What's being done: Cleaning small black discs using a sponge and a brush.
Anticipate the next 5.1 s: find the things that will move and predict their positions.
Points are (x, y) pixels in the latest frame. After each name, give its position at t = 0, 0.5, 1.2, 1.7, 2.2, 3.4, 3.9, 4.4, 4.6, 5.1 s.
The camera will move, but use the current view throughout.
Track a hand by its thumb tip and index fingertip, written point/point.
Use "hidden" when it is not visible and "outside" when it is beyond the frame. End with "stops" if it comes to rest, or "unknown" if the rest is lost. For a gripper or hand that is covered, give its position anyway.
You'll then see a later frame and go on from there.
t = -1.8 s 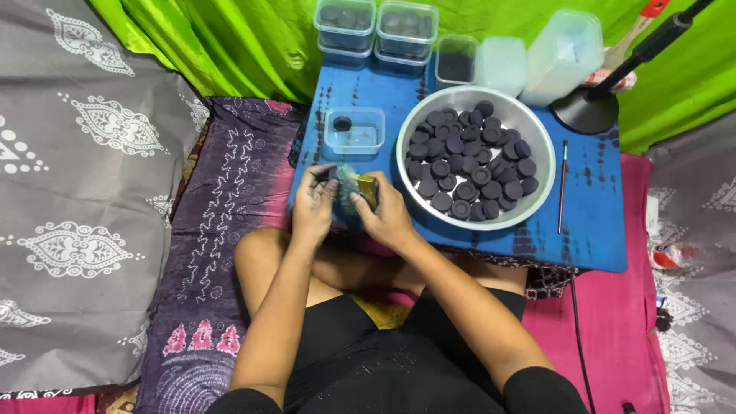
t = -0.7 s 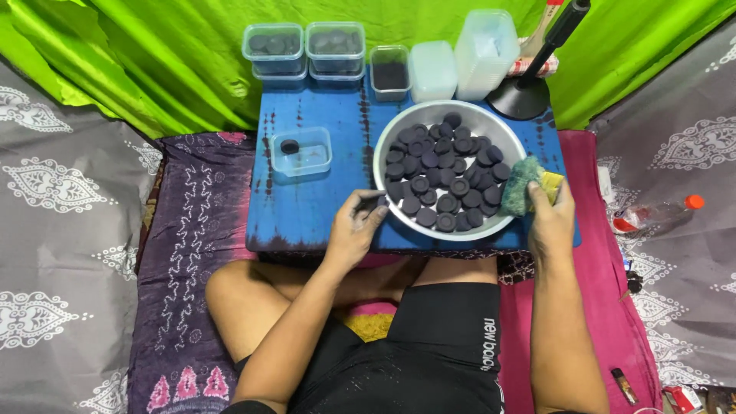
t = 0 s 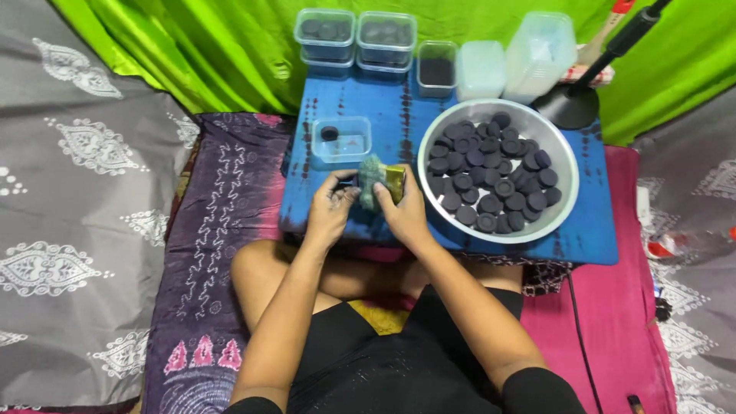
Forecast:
small black disc: (352, 182) (352, 185) (348, 187) (354, 187) (341, 180) (347, 188) (352, 187) (337, 182) (337, 182) (348, 185)
left hand: (359, 188)/(355, 171) (366, 191)/(360, 175) (364, 193)/(361, 175) (361, 193)/(360, 176) (347, 182)/(343, 165) (354, 188)/(349, 176) (360, 192)/(355, 176) (345, 182)/(335, 166) (347, 183)/(340, 164) (354, 189)/(348, 174)
right hand: (376, 184)/(386, 172) (376, 191)/(387, 180) (378, 188)/(389, 177) (381, 188)/(388, 179) (368, 196)/(377, 188) (380, 189)/(389, 182) (387, 186)/(397, 176) (371, 196)/(379, 184) (367, 198)/(376, 188) (381, 187)/(388, 180)

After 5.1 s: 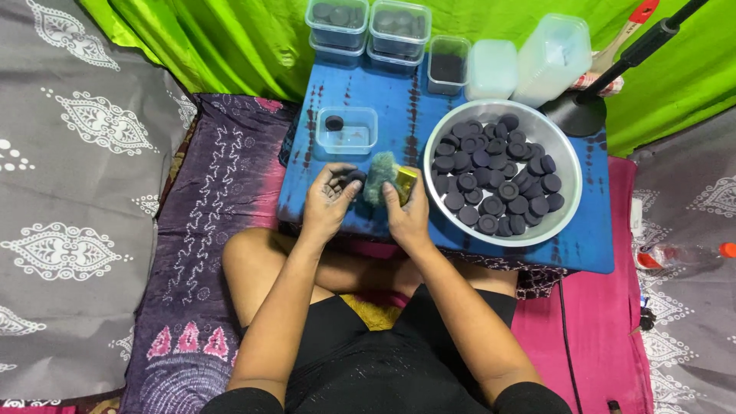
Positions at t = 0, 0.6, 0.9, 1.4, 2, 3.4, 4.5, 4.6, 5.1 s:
green and yellow sponge: (390, 179) (391, 180) (390, 183) (380, 188) (386, 183) (384, 187) (378, 192) (391, 182) (383, 189)
right hand: (387, 182)/(394, 175) (387, 182)/(393, 176) (386, 186)/(394, 178) (377, 191)/(386, 186) (383, 188)/(392, 180) (380, 190)/(387, 182) (376, 194)/(384, 187) (387, 185)/(395, 177) (381, 191)/(390, 186)

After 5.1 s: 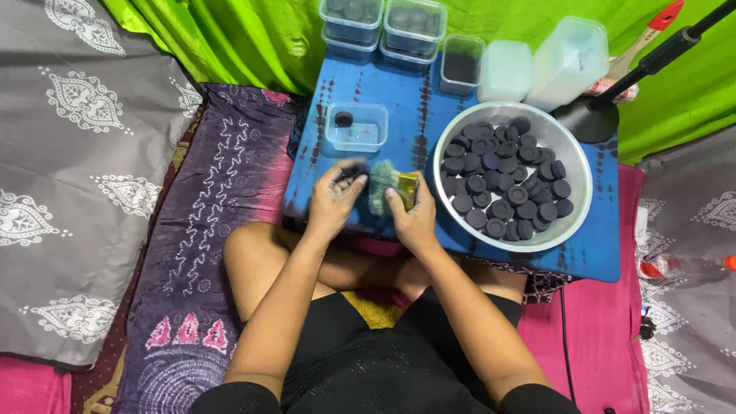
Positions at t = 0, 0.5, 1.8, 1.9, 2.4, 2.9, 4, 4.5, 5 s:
green and yellow sponge: (391, 187) (390, 188) (405, 177) (393, 185) (401, 179) (389, 187) (403, 180) (391, 192) (413, 243)
small black disc: (357, 171) (355, 172) (361, 178) (355, 171) (362, 176) (353, 168) (369, 179) (359, 190) (381, 234)
left hand: (365, 176)/(363, 161) (366, 178)/(358, 157) (370, 182)/(368, 168) (363, 174)/(358, 157) (371, 179)/(365, 166) (360, 171)/(356, 159) (376, 187)/(372, 166) (363, 194)/(367, 179) (385, 239)/(391, 222)
right hand: (389, 190)/(398, 185) (388, 191)/(396, 184) (402, 177)/(410, 173) (388, 186)/(398, 177) (394, 180)/(406, 172) (385, 189)/(394, 176) (397, 176)/(408, 164) (389, 193)/(398, 185) (409, 248)/(418, 234)

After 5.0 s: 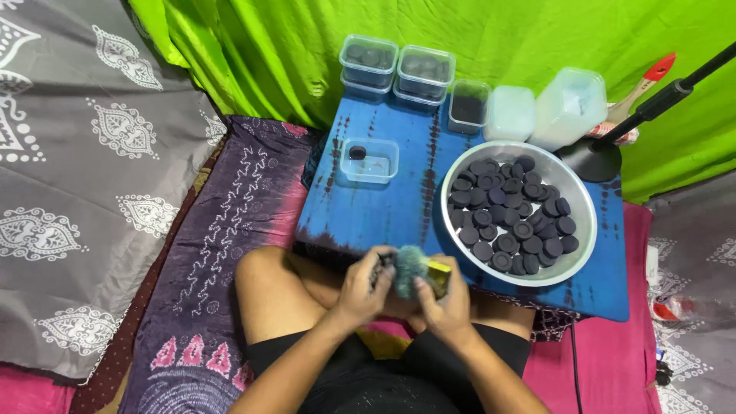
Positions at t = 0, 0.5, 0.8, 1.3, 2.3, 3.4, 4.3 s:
green and yellow sponge: (419, 273) (443, 279) (451, 288) (433, 273) (452, 221) (451, 266) (458, 253)
small black disc: (388, 262) (406, 290) (411, 291) (402, 245) (414, 225) (423, 243) (424, 247)
left hand: (391, 267)/(398, 251) (411, 303)/(411, 282) (417, 305)/(417, 283) (408, 255)/(412, 238) (414, 229)/(420, 223) (426, 246)/(438, 236) (428, 252)/(430, 245)
right hand: (415, 277)/(424, 264) (440, 284)/(448, 273) (448, 295)/(456, 279) (426, 283)/(437, 269) (448, 227)/(457, 213) (449, 277)/(457, 256) (456, 261)/(467, 246)

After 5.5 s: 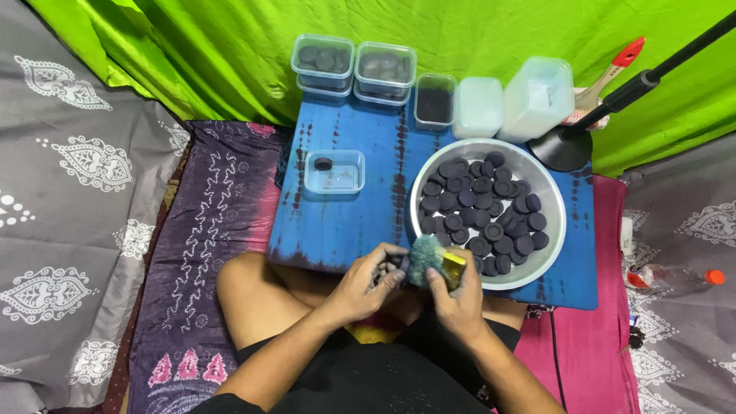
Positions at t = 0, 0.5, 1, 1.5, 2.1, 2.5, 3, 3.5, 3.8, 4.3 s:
green and yellow sponge: (436, 262) (417, 279) (424, 275) (426, 266) (412, 285) (420, 277) (426, 271) (424, 276) (435, 261) (420, 269)
small black disc: (398, 263) (389, 259) (385, 270) (385, 266) (382, 265) (386, 265) (390, 267) (394, 270) (397, 269) (389, 252)
left hand: (402, 273)/(406, 254) (392, 262)/(400, 245) (390, 279)/(396, 262) (384, 276)/(395, 258) (388, 265)/(401, 252) (393, 274)/(401, 254) (399, 282)/(402, 254) (404, 282)/(409, 260) (413, 290)/(410, 267) (403, 267)/(402, 241)
right hand: (432, 268)/(441, 255) (412, 286)/(424, 271) (419, 286)/(431, 270) (420, 275)/(433, 258) (406, 292)/(419, 279) (418, 289)/(429, 272) (424, 280)/(434, 266) (423, 283)/(432, 269) (431, 264)/(442, 251) (417, 275)/(427, 261)

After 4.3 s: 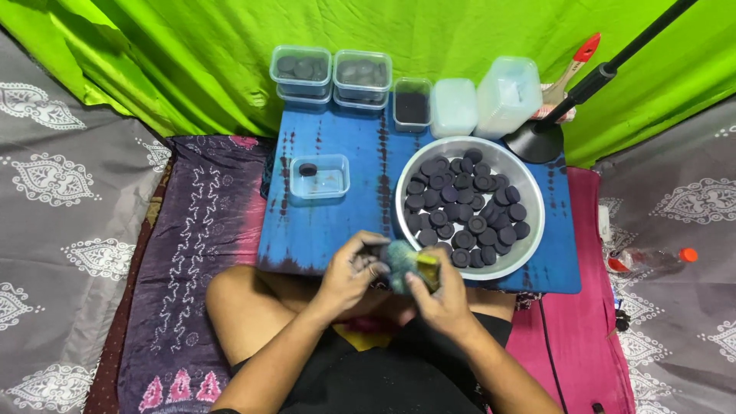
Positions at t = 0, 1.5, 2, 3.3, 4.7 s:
green and yellow sponge: (411, 267) (582, 233) (560, 245) stops
small black disc: (378, 253) (385, 238) (362, 236) (322, 171) (327, 168)
left hand: (394, 266)/(390, 241) (389, 249)/(392, 229) (364, 241)/(362, 228) (302, 184)/(300, 170) (407, 250)/(412, 245)
right hand: (408, 273)/(416, 259) (585, 262)/(601, 226) (487, 244)/(480, 227) (332, 170)/(331, 166) (540, 266)/(544, 258)

